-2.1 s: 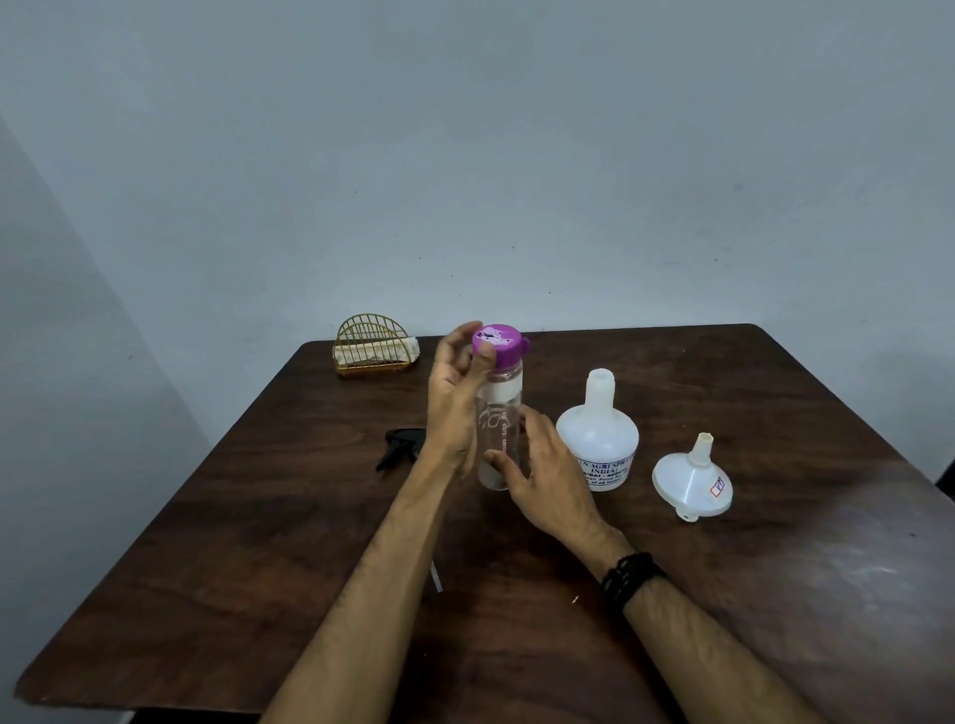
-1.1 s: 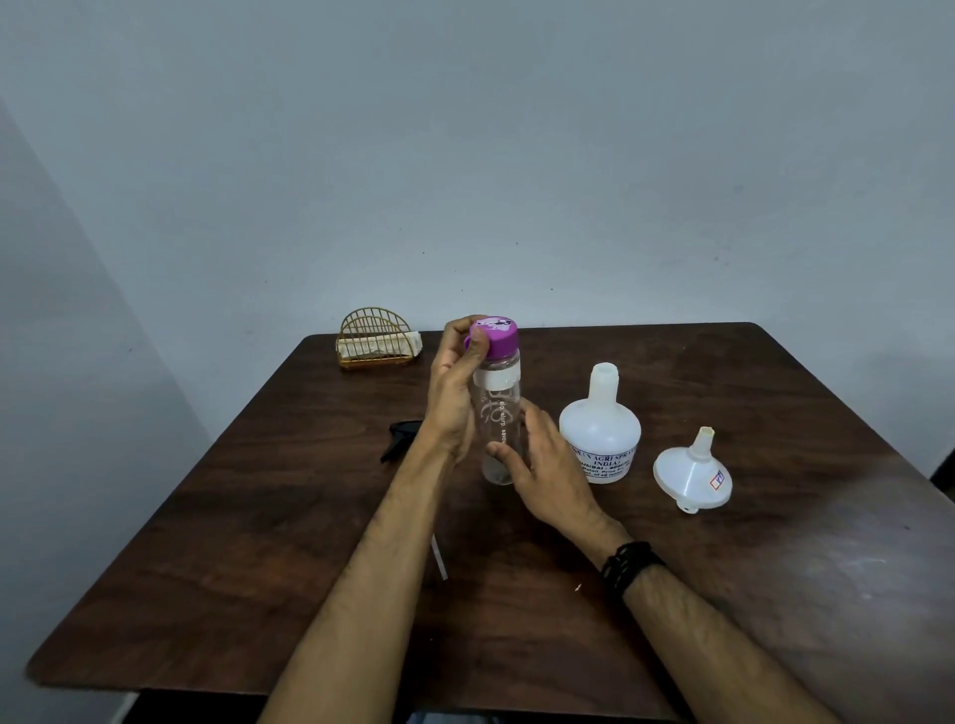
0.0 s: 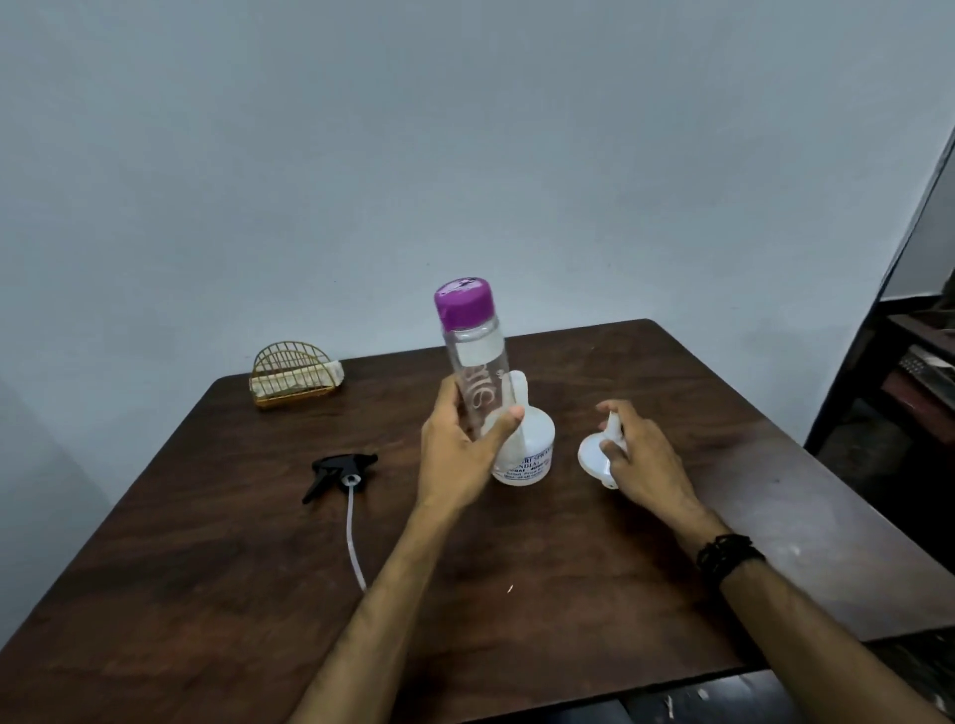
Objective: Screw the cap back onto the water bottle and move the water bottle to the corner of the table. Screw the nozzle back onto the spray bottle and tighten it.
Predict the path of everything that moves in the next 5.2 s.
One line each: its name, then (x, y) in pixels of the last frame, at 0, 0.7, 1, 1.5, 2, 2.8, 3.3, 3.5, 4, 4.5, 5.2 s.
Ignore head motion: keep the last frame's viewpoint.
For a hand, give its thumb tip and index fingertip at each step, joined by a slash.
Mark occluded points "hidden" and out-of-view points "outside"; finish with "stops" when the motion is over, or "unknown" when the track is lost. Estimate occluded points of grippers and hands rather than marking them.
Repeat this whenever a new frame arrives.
clear plastic water bottle: (482, 379) (633, 345) (611, 320) (598, 304) stops
purple bottle cap: (464, 302) (640, 295) (616, 269) (600, 254) stops
white plastic funnel: (603, 451) (659, 381) (654, 361) (637, 339) stops
black spray nozzle with tube: (342, 472) (342, 472) (342, 472) (342, 472) (342, 472) (342, 472) (362, 461) (371, 452) (442, 242) (474, 195) (494, 200)
left hand: (518, 410)/(484, 375) (648, 383)/(615, 362) (629, 362)/(597, 350) (611, 343)/(577, 338) (643, 396)/(595, 365) (550, 495)/(550, 482) (383, 472)/(347, 465) (386, 456)/(357, 458) (444, 268)/(441, 262) (476, 227)/(473, 220) (497, 231)/(491, 222)
right hand: (608, 446)/(601, 410) (651, 382)/(662, 365) (651, 363)/(660, 344) (631, 338)/(642, 329) (635, 329)/(649, 323) (551, 381)/(519, 391) (503, 430)/(508, 413) (504, 432)/(508, 412) (501, 432)/(511, 408) (501, 431)/(511, 406) (534, 393)/(535, 359)

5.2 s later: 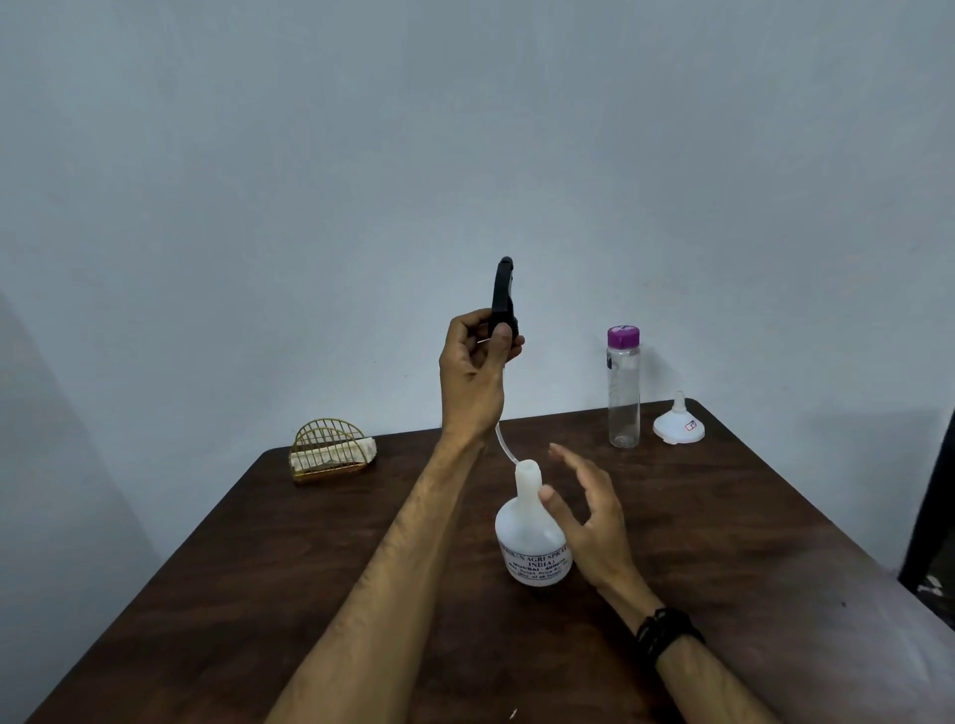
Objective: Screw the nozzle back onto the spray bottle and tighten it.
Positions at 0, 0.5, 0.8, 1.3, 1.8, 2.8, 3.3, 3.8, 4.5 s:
white spray bottle: (533, 534) (533, 534) (533, 534) (537, 537) (539, 538) (535, 538) (535, 538) (535, 539) (528, 554)
black spray nozzle with tube: (503, 296) (519, 286) (525, 302) (525, 420) (519, 438) (541, 447) stops
left hand: (501, 326)/(496, 318) (516, 316)/(510, 306) (521, 330)/(519, 320) (529, 444)/(528, 429) (540, 463)/(518, 454) (533, 463)/(530, 460) (528, 462)/(524, 459) (534, 466)/(525, 456) (536, 501)/(502, 464)
right hand: (543, 486)/(550, 447) (517, 454)/(513, 451) (519, 463)/(517, 452) (514, 487)/(514, 469) (524, 492)/(519, 481) (523, 492)/(520, 480) (519, 492)/(519, 484) (524, 496)/(519, 485) (536, 505)/(588, 447)

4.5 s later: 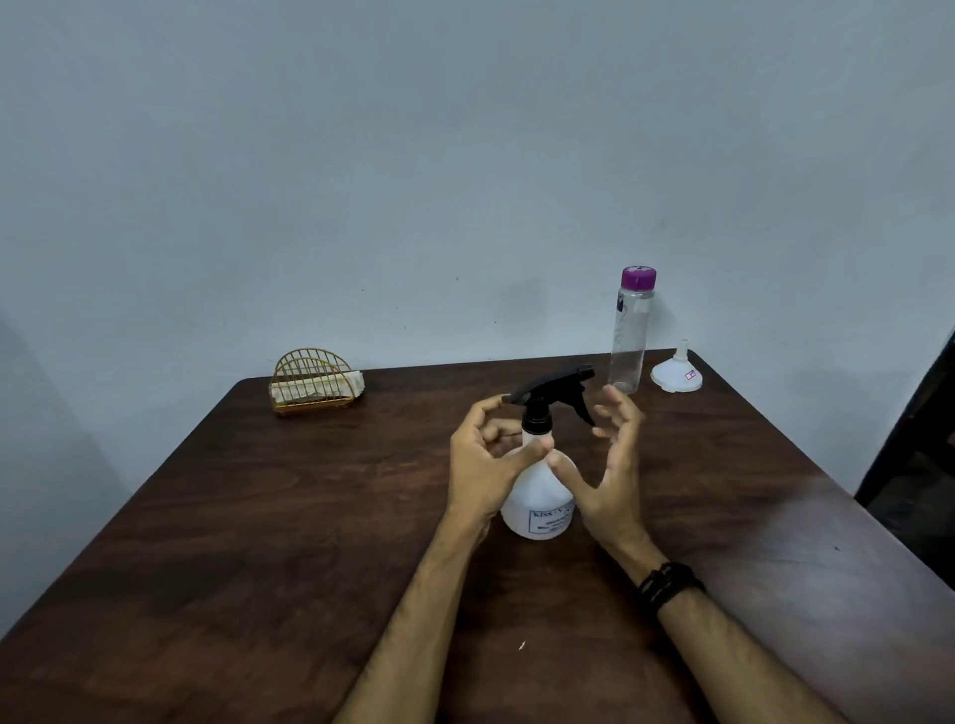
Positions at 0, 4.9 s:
white spray bottle: (539, 494) (557, 370)
black spray nozzle with tube: (549, 393) (546, 304)
left hand: (549, 442)/(513, 403) (583, 385)/(531, 357)
right hand: (552, 446)/(606, 389) (568, 423)/(589, 388)

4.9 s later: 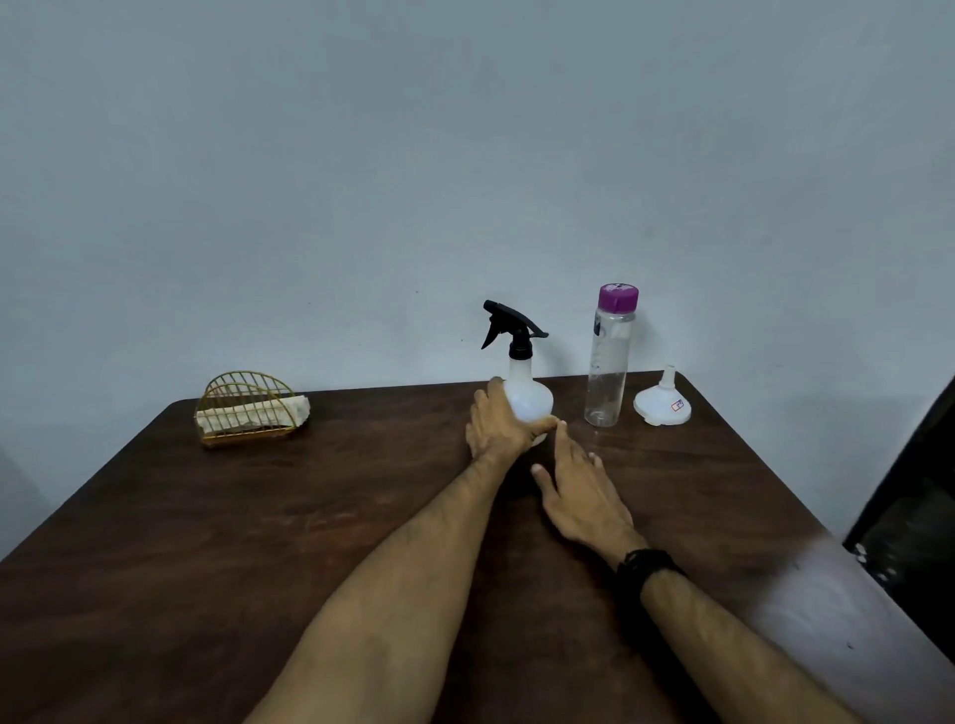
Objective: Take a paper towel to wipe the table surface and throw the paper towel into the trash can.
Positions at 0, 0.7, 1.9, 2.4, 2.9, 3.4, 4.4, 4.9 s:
white paper towel: hidden hidden (257, 409) (266, 384) (358, 420) (411, 516) (377, 558) (378, 513)
left hand: (556, 419)/(499, 383) (394, 446)/(359, 426) (291, 477)/(263, 452) (291, 478)/(262, 453) (293, 477)/(263, 456) (288, 486)/(259, 468) (283, 497)/(259, 477) (283, 498)/(260, 478)
right hand: (536, 464)/(563, 422) (532, 467)/(551, 440) (293, 405)/(286, 397) (296, 365)/(294, 364) (331, 357)/(328, 359) (402, 500)/(407, 479) (368, 557)/(359, 553) (383, 512)/(380, 515)

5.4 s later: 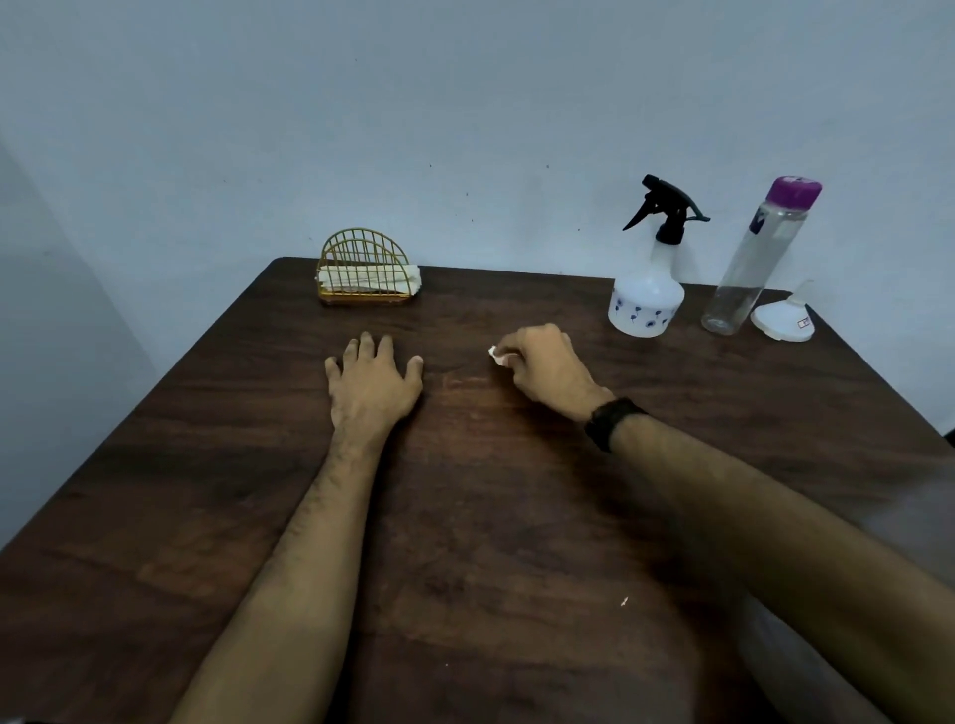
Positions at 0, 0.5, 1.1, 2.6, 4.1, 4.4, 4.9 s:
white paper towel: (497, 355) (496, 405) (466, 404) (575, 462) (577, 397) (509, 454) (478, 421)
right hand: (512, 357)/(495, 350) (499, 392)/(476, 396) (482, 405)/(470, 396) (572, 458)/(561, 457) (575, 400)/(568, 383) (520, 452)/(509, 452) (481, 422)/(478, 422)

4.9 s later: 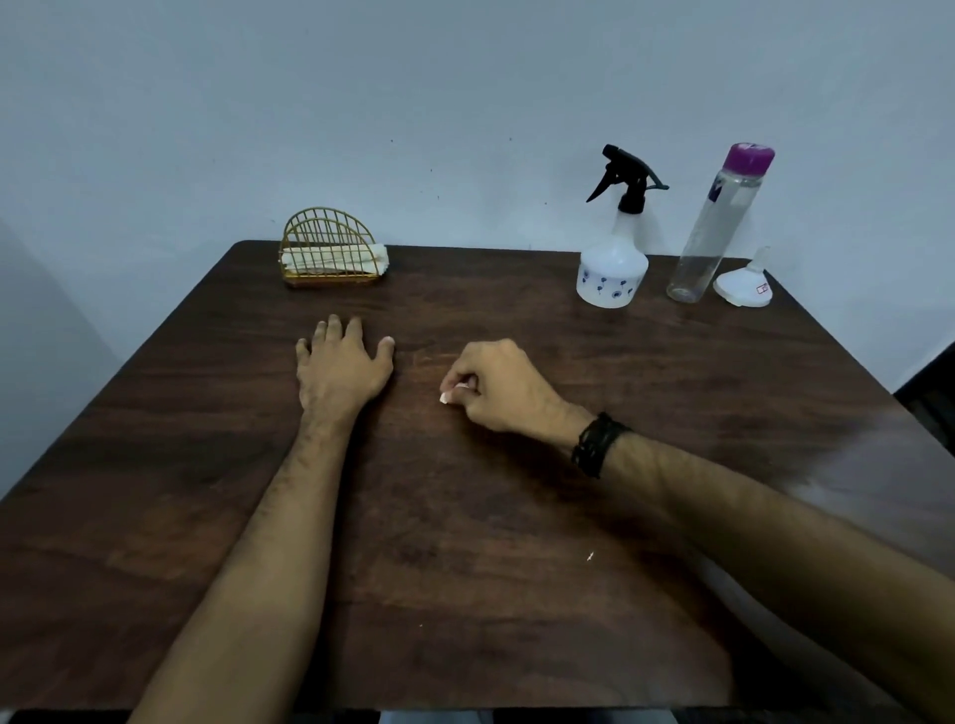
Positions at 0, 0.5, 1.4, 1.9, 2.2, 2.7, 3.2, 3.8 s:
white paper towel: (448, 396) (433, 362) (517, 352) (460, 340) (423, 349) (498, 361) (723, 405) outside
left hand: (386, 337)/(350, 318) (388, 338)/(351, 319) (387, 340)/(351, 322) (387, 338)/(350, 320) (389, 337)/(352, 321) (405, 348)/(368, 327) (639, 452)/(598, 407) outside
right hand: (451, 396)/(448, 396) (431, 358)/(429, 358) (523, 347)/(519, 342) (464, 332)/(462, 330) (419, 351)/(424, 352) (509, 356)/(491, 350) (738, 402)/(719, 393) outside

